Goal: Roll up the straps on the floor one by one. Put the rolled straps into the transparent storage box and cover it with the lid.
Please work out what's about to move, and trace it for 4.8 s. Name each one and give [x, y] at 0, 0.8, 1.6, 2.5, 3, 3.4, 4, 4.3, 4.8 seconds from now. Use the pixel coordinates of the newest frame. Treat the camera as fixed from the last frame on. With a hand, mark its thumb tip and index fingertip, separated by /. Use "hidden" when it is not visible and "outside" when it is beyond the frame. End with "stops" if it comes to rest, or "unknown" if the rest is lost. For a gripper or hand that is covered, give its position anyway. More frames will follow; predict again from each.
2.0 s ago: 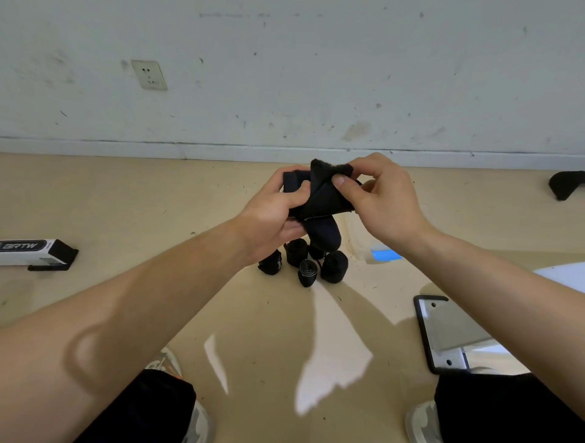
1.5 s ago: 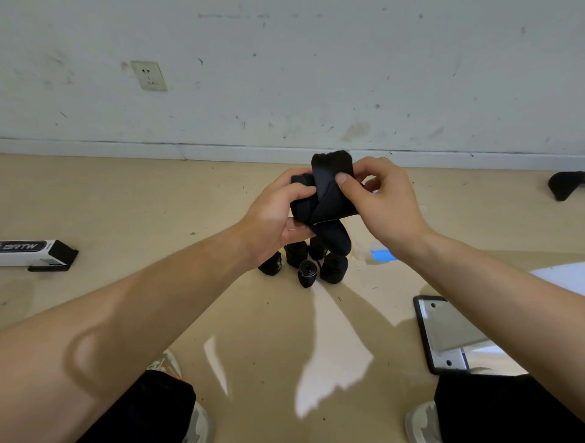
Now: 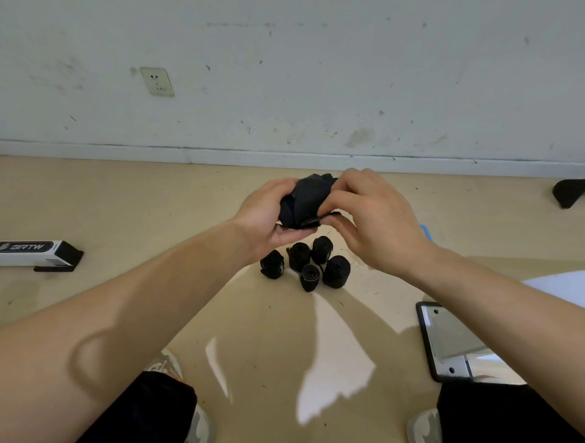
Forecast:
black strap with yellow lettering: [308, 201] [325, 226] [321, 237] [299, 290] [279, 294] [281, 308] [302, 288] [344, 241] [381, 212]
rolled black strap with gray stripes: [310, 277] [310, 277] [310, 277] [310, 277] [307, 271] [304, 274] [326, 269] [370, 237] [396, 212]
left hand: [298, 189]/[308, 185] [315, 205]/[326, 217] [314, 203]/[307, 216] [296, 272]/[289, 279] [286, 288]/[266, 286] [290, 309]/[272, 302] [308, 295]/[299, 273] [355, 255]/[340, 233] [381, 220]/[374, 202]
right hand: [326, 214]/[324, 212] [328, 222]/[318, 202] [325, 204]/[312, 229] [328, 276]/[321, 284] [309, 284]/[313, 263] [306, 285]/[310, 267] [314, 275]/[323, 258] [359, 244]/[372, 228] [392, 220]/[400, 205]

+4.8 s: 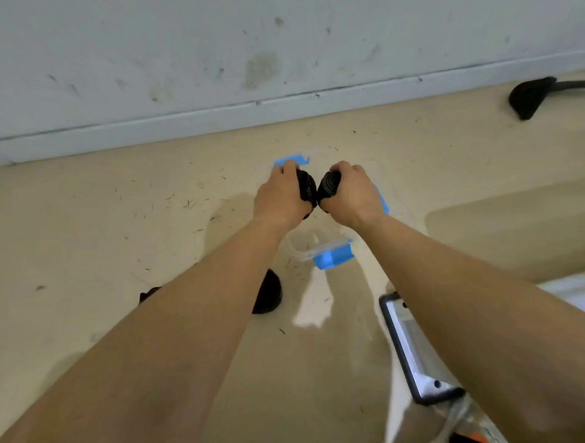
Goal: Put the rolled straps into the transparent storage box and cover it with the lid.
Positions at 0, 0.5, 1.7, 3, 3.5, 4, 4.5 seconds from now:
black strap with yellow lettering: [306, 189] hidden [285, 180] stops
rolled black strap with gray stripes: [329, 185] [307, 187] [312, 175] stops
rolled black strap with white lettering: [149, 295] hidden [170, 303] [216, 234] [309, 197] [302, 228] [299, 222]
rolled black strap: hidden hidden [226, 266] [260, 228] [330, 194] [315, 209] [316, 203]
left hand: [309, 202]/[295, 175] [285, 185]/[286, 167] [172, 322]/[153, 276] [224, 254]/[204, 211] [313, 214]/[311, 180] [313, 222]/[304, 201] [296, 210]/[297, 187]
right hand: [324, 199]/[333, 172] [321, 186]/[316, 177] [222, 296]/[215, 263] [250, 253]/[258, 208] [331, 210]/[338, 183] [326, 206]/[322, 196] [332, 203]/[322, 189]

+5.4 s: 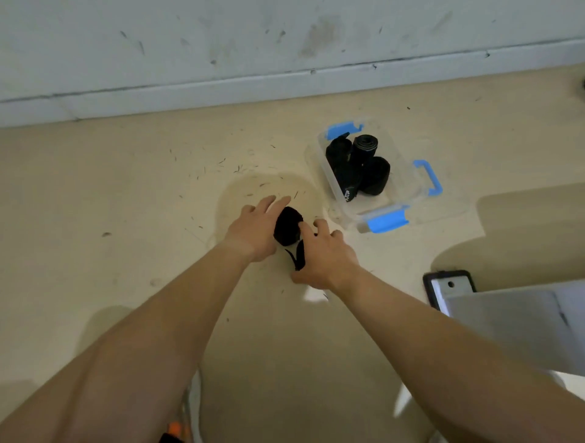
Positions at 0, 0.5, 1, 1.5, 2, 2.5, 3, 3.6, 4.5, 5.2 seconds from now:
black strap with yellow lettering: [338, 152] [338, 152] [338, 152] [338, 152] [338, 152] [338, 152] [338, 152] [338, 152] [338, 152] [303, 187]
rolled black strap with gray stripes: [364, 149] [364, 149] [364, 149] [364, 149] [364, 149] [364, 149] [364, 149] [364, 149] [364, 149] [322, 167]
rolled black strap with white lettering: [347, 181] [347, 181] [347, 181] hidden hidden hidden hidden hidden hidden [329, 191]
rolled black strap with yellow lettering: [288, 226] [290, 238] [325, 198] [369, 190] [362, 203] [361, 207] [358, 207] [358, 208] [356, 210] [356, 230]
rolled black strap: [374, 175] [374, 175] [374, 175] [374, 175] [374, 175] [374, 175] [374, 175] [374, 175] [374, 175] [344, 183]
thick rolled black strap: [302, 256] [307, 267] [359, 241] [400, 177] [387, 185] [383, 190] [383, 195] [387, 199] [376, 204] [373, 198]
transparent storage box with blue latches: [362, 176] [362, 176] [362, 176] [362, 176] [362, 176] [362, 176] [362, 176] [362, 176] [362, 176] [339, 198]
left hand: [268, 247]/[285, 198] [289, 247]/[289, 225] [326, 214]/[317, 177] [369, 202]/[372, 172] [365, 194]/[358, 191] [372, 198]/[381, 176] [372, 194]/[373, 164] [368, 197]/[367, 170] [373, 202]/[374, 183] [352, 223]/[340, 213]
right hand: [297, 275]/[302, 228] [309, 274]/[301, 243] [353, 265]/[360, 227] [394, 184]/[408, 157] [381, 192]/[395, 171] [378, 190]/[383, 166] [379, 184]/[389, 176] [379, 186]/[388, 178] [377, 188]/[384, 188] [371, 216]/[377, 212]

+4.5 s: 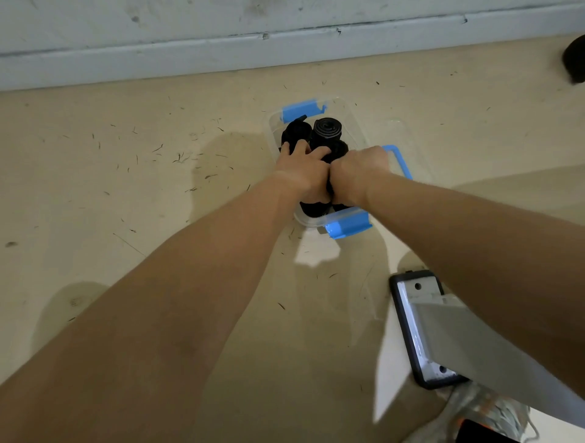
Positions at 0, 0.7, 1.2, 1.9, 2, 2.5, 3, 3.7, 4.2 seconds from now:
black strap with yellow lettering: [296, 134] [251, 181] [230, 234] [212, 245] [212, 245] [212, 245] [212, 245] hidden hidden
rolled black strap with gray stripes: [326, 132] [274, 156] [232, 198] [214, 213] stops
rolled black strap with white lettering: hidden [280, 187] [264, 241] hidden hidden hidden [237, 312] hidden hidden
rolled black strap with yellow lettering: [315, 206] [314, 231] [303, 244] [301, 248] [301, 248] [301, 248] [301, 248] hidden hidden
rolled black strap: [336, 150] [299, 176] [266, 206] [250, 213] stops
thick rolled black strap: [339, 198] [334, 192] [309, 204] [302, 204] [301, 204] [296, 203] stops
transparent storage box with blue latches: [323, 164] [294, 193] [271, 222] [258, 229] stops
transparent lid with blue handle: [393, 164] [393, 164] [393, 164] [393, 164] [393, 164] [335, 137] [215, 185] [247, 226] [258, 228]
left hand: [333, 198]/[335, 174] [308, 225]/[295, 212] [219, 250]/[214, 225] [334, 186]/[333, 177] [334, 180]/[336, 173] [289, 186]/[291, 170] [108, 180]/[99, 164] [176, 230]/[163, 221] [192, 238]/[183, 235]
right hand: [338, 182]/[346, 181] [328, 217]/[336, 211] [330, 255]/[346, 219] [373, 208]/[377, 196] [369, 214]/[372, 204] [381, 163]/[377, 153] [341, 126]/[326, 123] [318, 221]/[316, 220] [325, 223]/[334, 206]

